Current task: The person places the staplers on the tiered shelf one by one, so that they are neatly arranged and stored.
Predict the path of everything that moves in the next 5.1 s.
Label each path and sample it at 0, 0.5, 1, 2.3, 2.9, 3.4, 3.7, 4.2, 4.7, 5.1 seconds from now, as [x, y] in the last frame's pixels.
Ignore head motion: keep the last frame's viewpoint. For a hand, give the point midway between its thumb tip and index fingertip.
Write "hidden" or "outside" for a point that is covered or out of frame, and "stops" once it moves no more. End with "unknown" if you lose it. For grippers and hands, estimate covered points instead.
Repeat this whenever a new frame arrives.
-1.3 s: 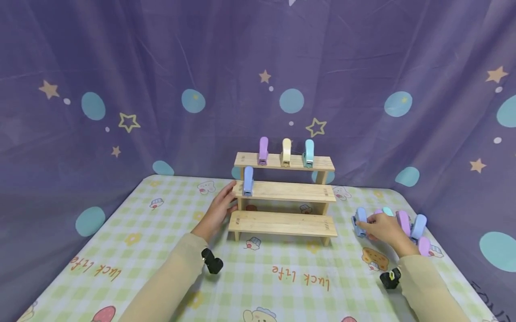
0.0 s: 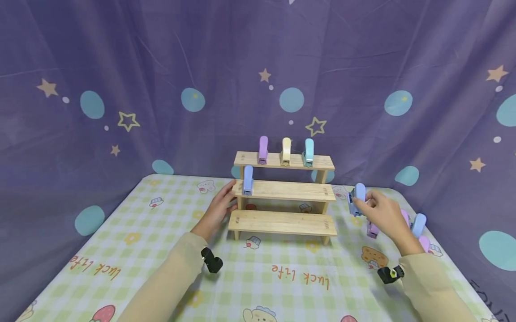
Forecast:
blue stapler: [357, 199] [329, 188] [294, 182] [272, 181] stops
right hand: [352, 202] [325, 192] [290, 187] [266, 183] [266, 182] [278, 183] [304, 191] [353, 205] [373, 216] [373, 220]

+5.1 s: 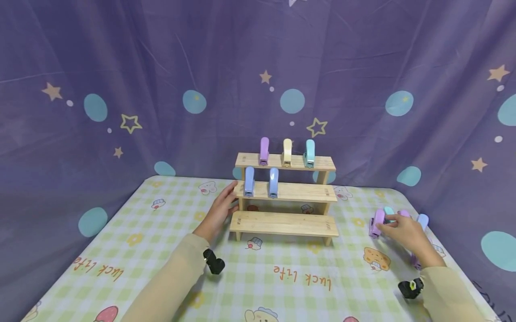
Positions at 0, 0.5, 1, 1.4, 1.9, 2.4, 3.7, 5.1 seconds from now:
purple stapler: [377, 223] [376, 222] [377, 222] [374, 222] [372, 206] [352, 190] [299, 183] [299, 183]
right hand: [375, 221] [372, 226] [371, 230] [369, 228] [367, 212] [349, 195] [295, 188] [369, 217]

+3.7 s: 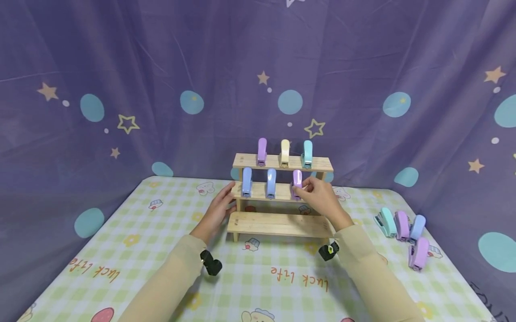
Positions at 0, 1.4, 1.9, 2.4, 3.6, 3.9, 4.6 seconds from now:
purple stapler: [418, 253] [418, 253] [418, 253] [418, 253] [416, 255] [406, 244] [384, 220]
right hand: [292, 189] [366, 218] [413, 232] [424, 243] [412, 256] unknown

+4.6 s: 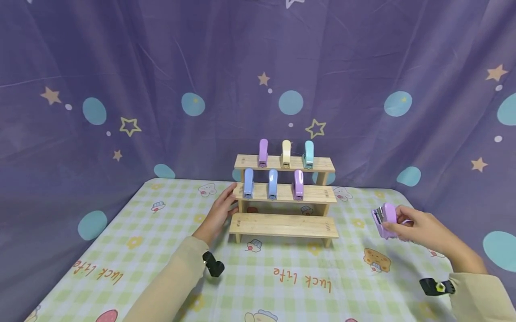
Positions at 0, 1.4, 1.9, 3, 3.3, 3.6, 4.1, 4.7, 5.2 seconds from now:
purple stapler: [386, 220] [324, 186] stops
teal stapler: [389, 224] [389, 224] [389, 224] [389, 224] [389, 224] [389, 223] [386, 223] [383, 224] [372, 219]
right hand: [383, 224] [319, 188] [316, 186] [373, 204] [386, 211] [388, 216] [383, 225] [378, 227] [368, 222]

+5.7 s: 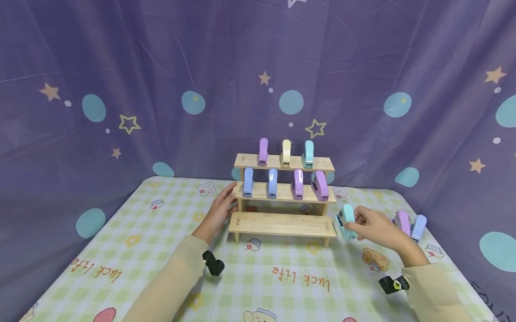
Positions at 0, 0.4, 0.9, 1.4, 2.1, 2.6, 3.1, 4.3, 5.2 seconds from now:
teal stapler: [347, 221] [322, 223] [285, 222] [264, 217] [259, 215] stops
right hand: [343, 225] [318, 226] [282, 226] [259, 221] [253, 218] [263, 218] [293, 220] [387, 215] [395, 223]

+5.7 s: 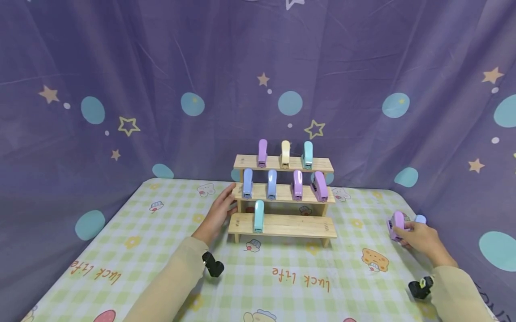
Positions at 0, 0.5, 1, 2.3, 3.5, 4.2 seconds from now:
purple stapler: [397, 225] [392, 225] [377, 218] [316, 220] [285, 217] [284, 217]
right hand: [392, 230] [388, 225] [373, 222] [313, 225] [280, 221] [280, 220]

